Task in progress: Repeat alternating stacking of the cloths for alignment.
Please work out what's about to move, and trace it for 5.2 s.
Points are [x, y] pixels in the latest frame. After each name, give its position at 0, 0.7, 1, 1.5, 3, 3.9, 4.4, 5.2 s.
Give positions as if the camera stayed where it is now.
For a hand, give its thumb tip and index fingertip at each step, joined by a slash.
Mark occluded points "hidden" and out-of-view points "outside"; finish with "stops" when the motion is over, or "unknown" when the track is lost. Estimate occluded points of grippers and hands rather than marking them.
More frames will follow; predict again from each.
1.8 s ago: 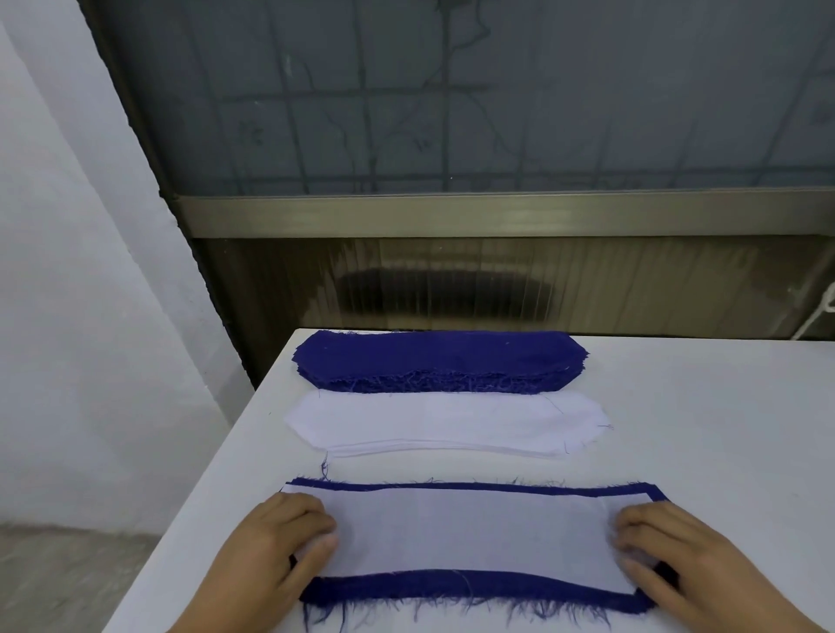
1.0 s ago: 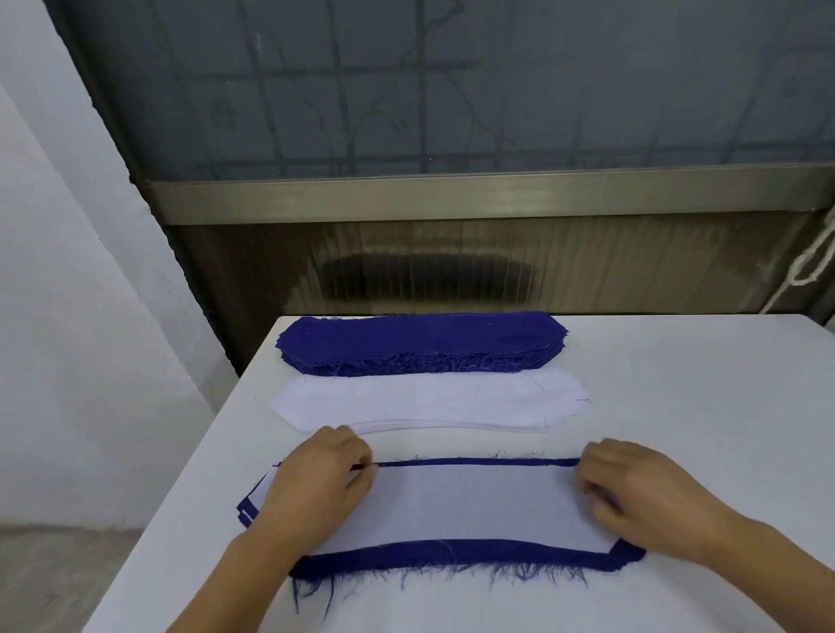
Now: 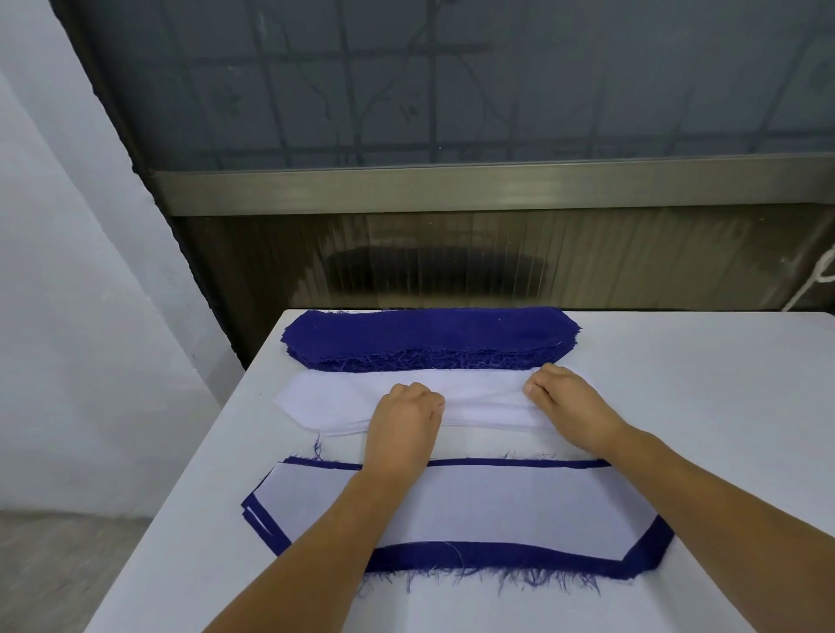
white cloth strip: [454, 394] [463, 395] [460, 391] [454, 488] stops
left hand: [433, 401]/[438, 405] [427, 401]/[431, 386] [406, 385]/[415, 380] [321, 487]/[328, 490] [363, 492]/[380, 459] [321, 529]/[335, 488] [321, 505]/[334, 500] [312, 509]/[324, 502]
right hand: [531, 384]/[532, 400] [516, 399]/[508, 396] [535, 391]/[525, 391] [595, 540]/[573, 511] [613, 509]/[599, 477] [631, 525]/[611, 483] [651, 491]/[651, 480] [634, 473]/[634, 470]

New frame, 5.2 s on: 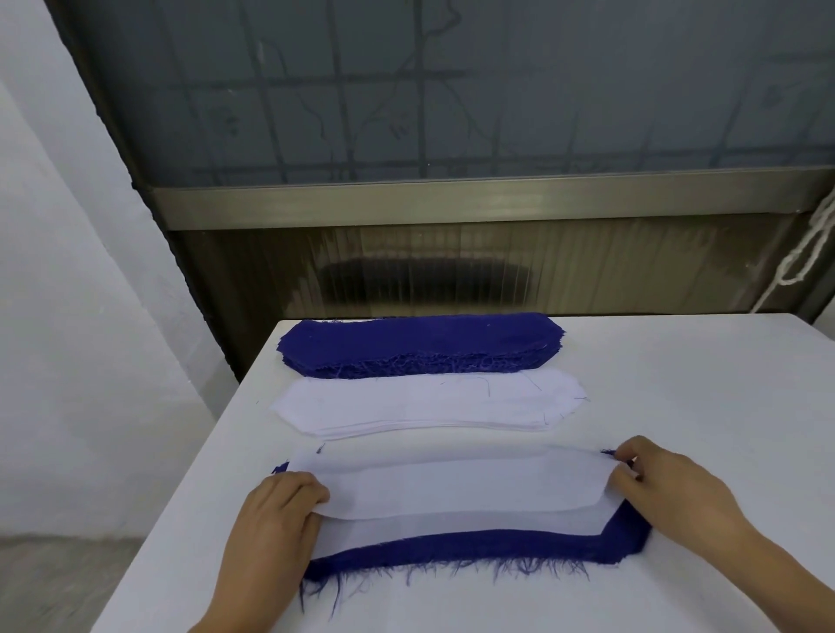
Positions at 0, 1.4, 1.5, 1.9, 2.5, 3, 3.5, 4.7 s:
white cloth strip: [454, 484] [456, 483] [457, 483] [457, 481] [453, 480] [454, 493] [448, 492] [466, 513]
left hand: [313, 508]/[324, 502] [315, 517]/[332, 503] [322, 514]/[334, 507] [322, 523]/[331, 517] [324, 519]/[331, 506] [309, 527]/[325, 513] [257, 517]/[282, 507] [397, 418]/[398, 407]
right hand: [618, 464]/[618, 462] [597, 488]/[602, 507] [601, 496]/[603, 515] [597, 511]/[595, 511] [604, 504]/[591, 492] [623, 501]/[605, 496] [607, 492]/[596, 496] [531, 405]/[528, 408]

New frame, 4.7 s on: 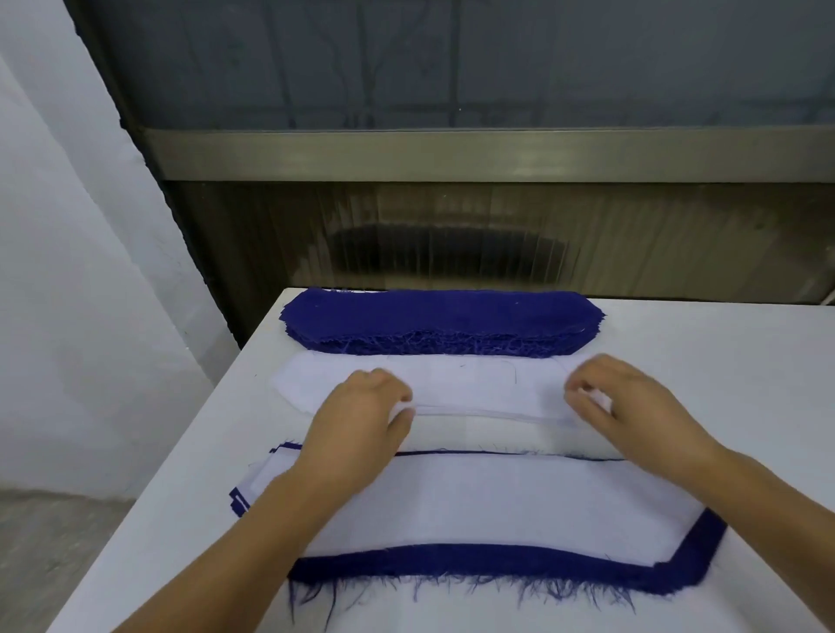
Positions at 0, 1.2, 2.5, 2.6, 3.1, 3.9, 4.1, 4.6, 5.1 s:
blue cloth strip: [442, 312] [452, 305] [474, 481] [473, 486] [470, 504] [492, 521] stops
blue cloth strip: hidden hidden [447, 316] [447, 316] [447, 316] [447, 316] [447, 316] [447, 316] [479, 302]
left hand: [410, 403]/[412, 389] [445, 297]/[443, 301] [312, 522]/[341, 511] [313, 525]/[341, 516] [344, 540]/[353, 527] [413, 374]/[418, 359] [453, 329]/[455, 303] [467, 330]/[464, 318] [472, 329]/[468, 310]
right hand: [568, 396]/[564, 400] [490, 314]/[497, 301] [645, 557]/[627, 528] [631, 535]/[626, 525] [625, 550]/[619, 541] [554, 362]/[547, 356] [528, 326]/[526, 317] [523, 326]/[525, 320] [529, 320]/[527, 326]

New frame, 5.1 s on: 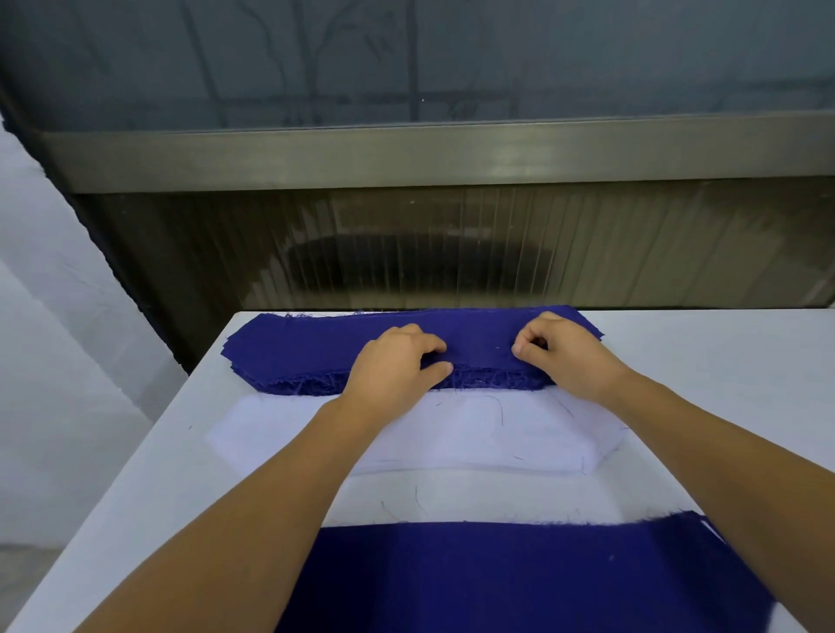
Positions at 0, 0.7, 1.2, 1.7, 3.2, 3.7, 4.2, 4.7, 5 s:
blue cloth strip: [453, 337] [455, 335] [421, 330] outside outside stops
white cloth strip: [428, 432] [428, 432] [428, 432] [428, 432] [428, 432] [472, 427] [454, 422] [437, 414] [441, 487]
left hand: [449, 359]/[444, 335] [444, 326]/[437, 339] [327, 335]/[336, 333] [257, 604]/[276, 587] [222, 579]/[233, 576] [467, 448]/[459, 418] [431, 418]/[439, 423] [341, 413]/[354, 410] [246, 518]/[264, 496]
right hand: [515, 344]/[513, 352] [503, 326]/[519, 351] [532, 330]/[521, 337] [684, 588]/[660, 581] [714, 576]/[709, 582] [539, 435]/[546, 444] [532, 400]/[551, 426] [553, 426]/[549, 438] [627, 510]/[624, 525]

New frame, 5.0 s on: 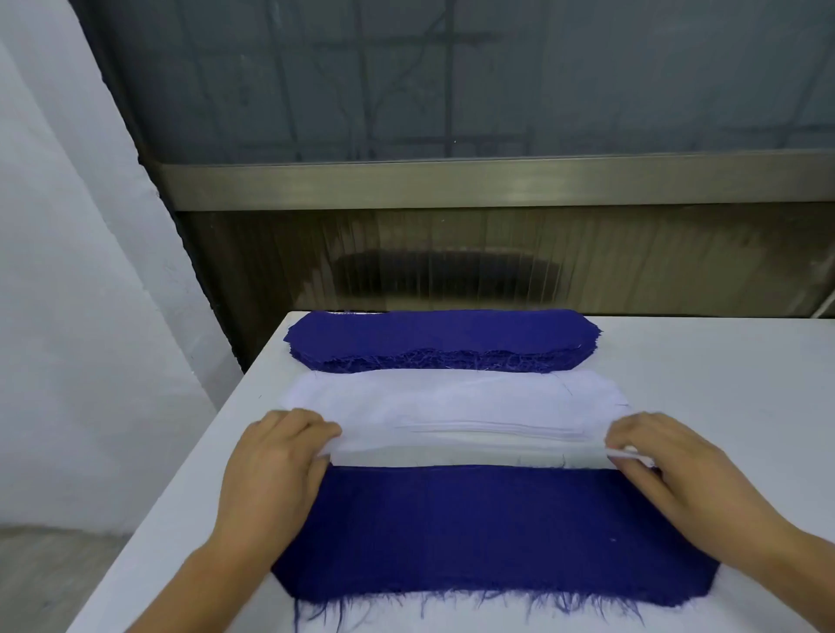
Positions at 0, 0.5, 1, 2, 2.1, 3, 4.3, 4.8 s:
white cloth strip: [467, 437] [480, 506] [477, 524] [491, 526] [491, 526] [491, 526] hidden hidden
white cloth strip: [457, 394] [457, 394] [457, 394] [456, 399] [457, 398] [464, 381] [483, 523] [489, 535]
left hand: [316, 454]/[330, 438] [289, 512]/[316, 494] [271, 518]/[294, 525] [442, 408]/[423, 391] [436, 398]/[421, 388] [331, 377]/[337, 364] [312, 517]/[306, 522] [428, 389]/[433, 368]
right hand: [615, 452]/[611, 461] [672, 532]/[642, 528] [662, 558]/[645, 542] [553, 379]/[576, 401] [553, 375]/[575, 398] [594, 385]/[585, 386] [681, 534]/[678, 529] [550, 376]/[539, 367]

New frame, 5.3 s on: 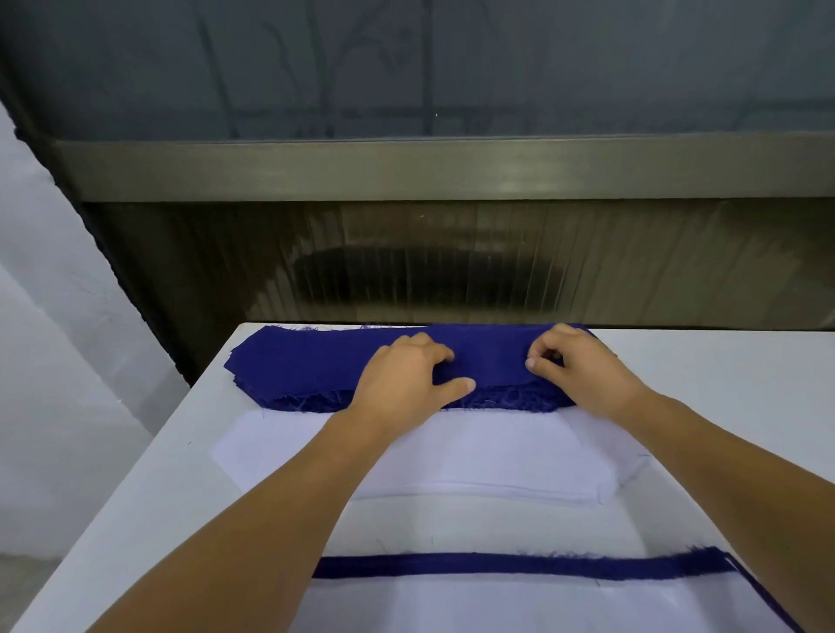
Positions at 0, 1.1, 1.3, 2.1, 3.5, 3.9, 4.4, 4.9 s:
blue cloth strip: [459, 356] [425, 343] [425, 340] outside [499, 596] stops
blue cloth strip: hidden [424, 374] [424, 374] [424, 374] [470, 354] [469, 346] [440, 345] [445, 425]
left hand: [472, 376]/[453, 348] [302, 354]/[316, 347] [259, 349]/[276, 336] outside [473, 382]/[464, 346] [481, 366]/[466, 344] [409, 346]/[424, 343] [260, 445]/[274, 424]
right hand: [528, 362]/[530, 367] [547, 356]/[532, 358] [578, 334]/[555, 335] outside [524, 362]/[524, 367] [525, 332]/[538, 360] [521, 350]/[519, 352] [645, 446]/[630, 429]

